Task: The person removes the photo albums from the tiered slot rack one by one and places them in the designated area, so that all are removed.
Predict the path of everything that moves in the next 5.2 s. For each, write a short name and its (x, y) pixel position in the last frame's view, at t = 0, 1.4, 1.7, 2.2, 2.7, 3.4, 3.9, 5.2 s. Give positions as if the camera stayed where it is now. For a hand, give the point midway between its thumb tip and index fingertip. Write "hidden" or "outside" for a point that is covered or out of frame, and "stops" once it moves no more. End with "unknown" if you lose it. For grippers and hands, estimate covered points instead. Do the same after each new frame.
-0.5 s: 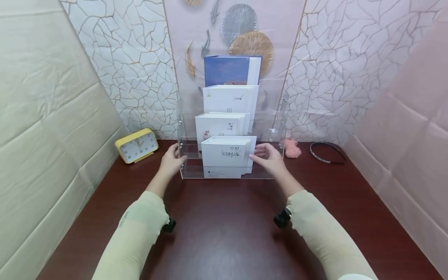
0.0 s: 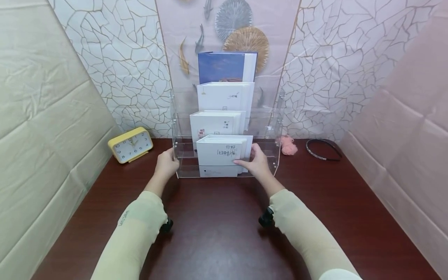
white photo album with black lettering: (223, 156) (209, 150) (210, 151) (209, 151) (215, 142) (223, 138) (241, 131) (348, 209)
right hand: (244, 155) (232, 145) (233, 145) (232, 145) (238, 136) (248, 130) (266, 123) (366, 191)

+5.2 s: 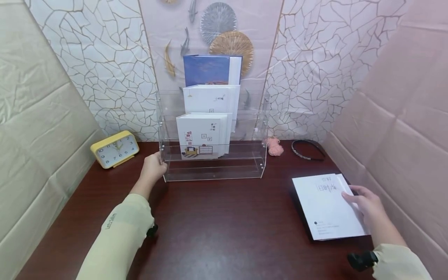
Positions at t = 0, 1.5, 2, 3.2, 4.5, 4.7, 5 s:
white photo album with black lettering: (330, 205) (323, 203) (309, 197) stops
white photo album with yellow armchair drawing: (204, 136) (204, 136) (204, 136) (194, 133) (177, 127) (179, 127) (181, 126)
right hand: (346, 188) (337, 192) (294, 142) (224, 130) (204, 120) stops

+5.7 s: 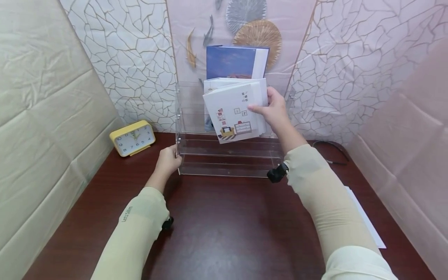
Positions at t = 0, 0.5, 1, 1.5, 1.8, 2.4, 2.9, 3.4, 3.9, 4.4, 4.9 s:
white photo album with yellow armchair drawing: (236, 111) (244, 109) (272, 113) (281, 169) (285, 204) (286, 210) stops
right hand: (256, 101) (265, 99) (295, 103) (304, 154) (306, 182) (307, 192) (307, 194) (305, 194) (303, 170) (280, 104) (260, 92)

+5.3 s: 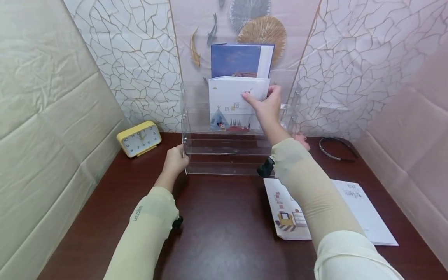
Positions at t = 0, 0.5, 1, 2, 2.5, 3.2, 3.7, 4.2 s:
white photo album with blue tent drawing: (237, 105) (237, 104) (237, 104) (215, 92) (231, 82) (242, 76) (254, 67) (254, 126)
right hand: (259, 93) (258, 100) (258, 98) (238, 80) (253, 69) (265, 61) (279, 55) (278, 119)

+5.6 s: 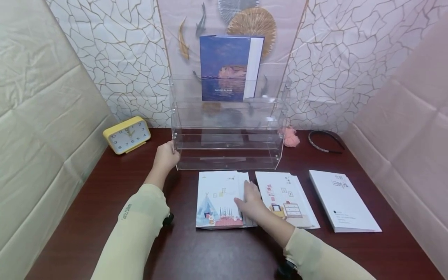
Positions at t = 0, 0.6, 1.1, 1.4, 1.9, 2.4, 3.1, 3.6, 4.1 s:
blue photo album: (230, 68) (230, 68) (230, 68) (231, 70) (231, 69) (211, 57) (209, 50) (232, 37) (238, 29)
right hand: (246, 189) (242, 170) (271, 50) (257, 55) (251, 59) (232, 39) (228, 30) (253, 15) (265, 16)

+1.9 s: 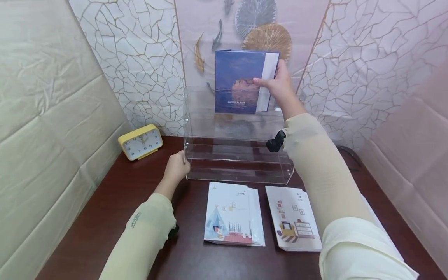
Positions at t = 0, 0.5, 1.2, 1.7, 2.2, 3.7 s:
blue photo album: (245, 82) (226, 70) (224, 63) (248, 51) (255, 44) hidden
right hand: (265, 72) (248, 52) (244, 44) (269, 30) (282, 31) unknown

